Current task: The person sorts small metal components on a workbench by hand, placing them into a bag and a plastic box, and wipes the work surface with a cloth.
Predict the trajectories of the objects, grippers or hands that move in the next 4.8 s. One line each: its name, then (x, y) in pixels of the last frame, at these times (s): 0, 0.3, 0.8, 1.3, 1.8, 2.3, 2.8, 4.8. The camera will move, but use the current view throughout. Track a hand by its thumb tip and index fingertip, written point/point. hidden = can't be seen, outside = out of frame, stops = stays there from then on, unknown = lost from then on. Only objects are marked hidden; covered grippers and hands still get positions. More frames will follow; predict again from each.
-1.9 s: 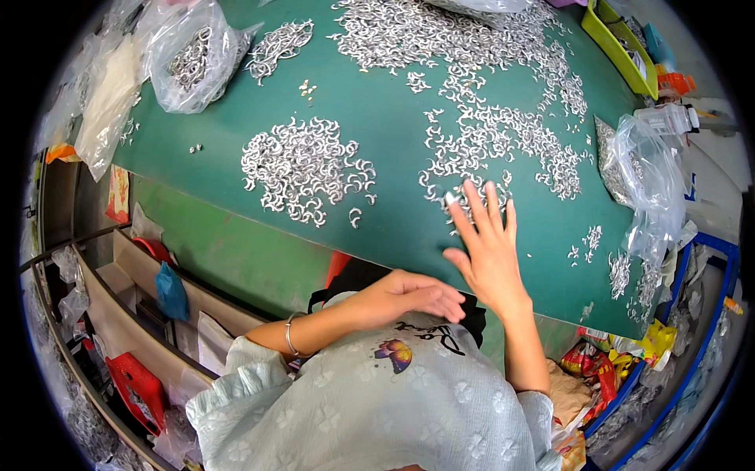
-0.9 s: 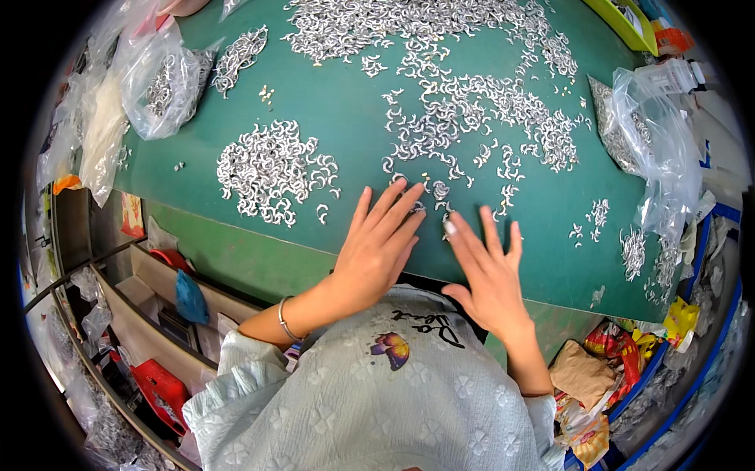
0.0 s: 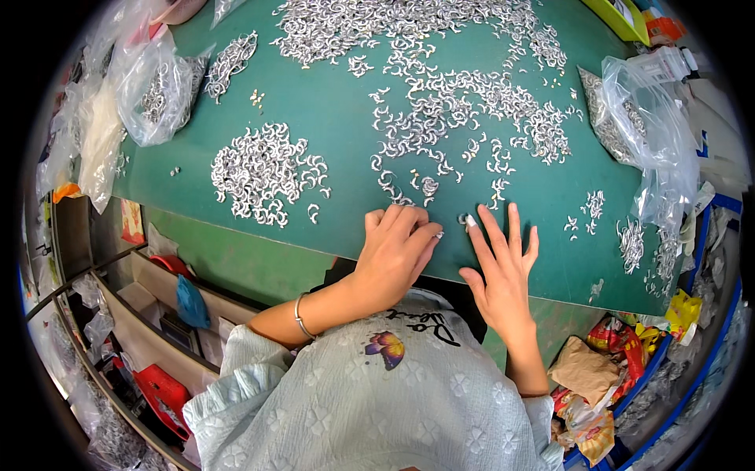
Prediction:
handful of small curved silver metal pieces: (413, 218) (414, 220) (409, 224) (419, 217) (437, 218) (454, 213) (453, 222) (445, 225)
left hand: (427, 245)/(437, 228) (432, 243)/(442, 228) (425, 249)/(434, 235) (433, 241)/(442, 230) (451, 246)/(463, 234) (452, 249)/(473, 224) (445, 252)/(466, 231) (447, 265)/(468, 246)
right hand: (460, 272)/(471, 228) (446, 298)/(457, 249) (456, 306)/(466, 255) (487, 290)/(518, 244) (495, 237)/(526, 183) (486, 265)/(510, 214) (477, 256)/(491, 205) (485, 285)/(507, 228)

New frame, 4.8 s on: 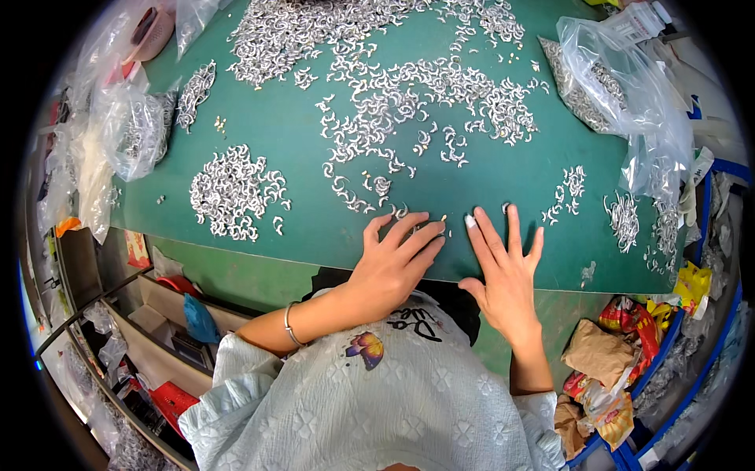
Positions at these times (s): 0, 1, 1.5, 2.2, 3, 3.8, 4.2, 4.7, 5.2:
handful of small curved silver metal pieces: (415, 221) (410, 229) (407, 233) (397, 234) (378, 254) (272, 193) hidden hidden hidden
left hand: (419, 262)/(437, 241) (397, 246)/(405, 216) (399, 246)/(404, 225) (394, 239)/(397, 229) (371, 245)/(393, 237) (283, 203)/(287, 181) (293, 202)/(290, 174) (374, 210)/(376, 174) (403, 212)/(415, 174)
right hand: (464, 278)/(478, 217) (429, 295)/(432, 237) (433, 281)/(439, 229) (440, 233)/(440, 230) (411, 227)/(413, 211) (426, 214)/(426, 193) (483, 177)/(492, 144) (409, 234)/(408, 178) (443, 209)/(452, 160)

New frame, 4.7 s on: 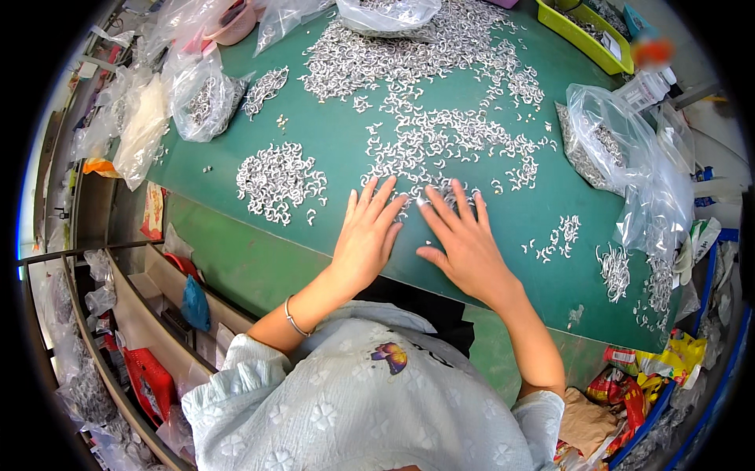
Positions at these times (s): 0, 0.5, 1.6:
left hand: (395, 226)/(403, 195) (418, 233)/(435, 202) (406, 210)/(415, 190)
right hand: (421, 251)/(429, 204) (453, 236)/(468, 196) (444, 239)/(450, 201)

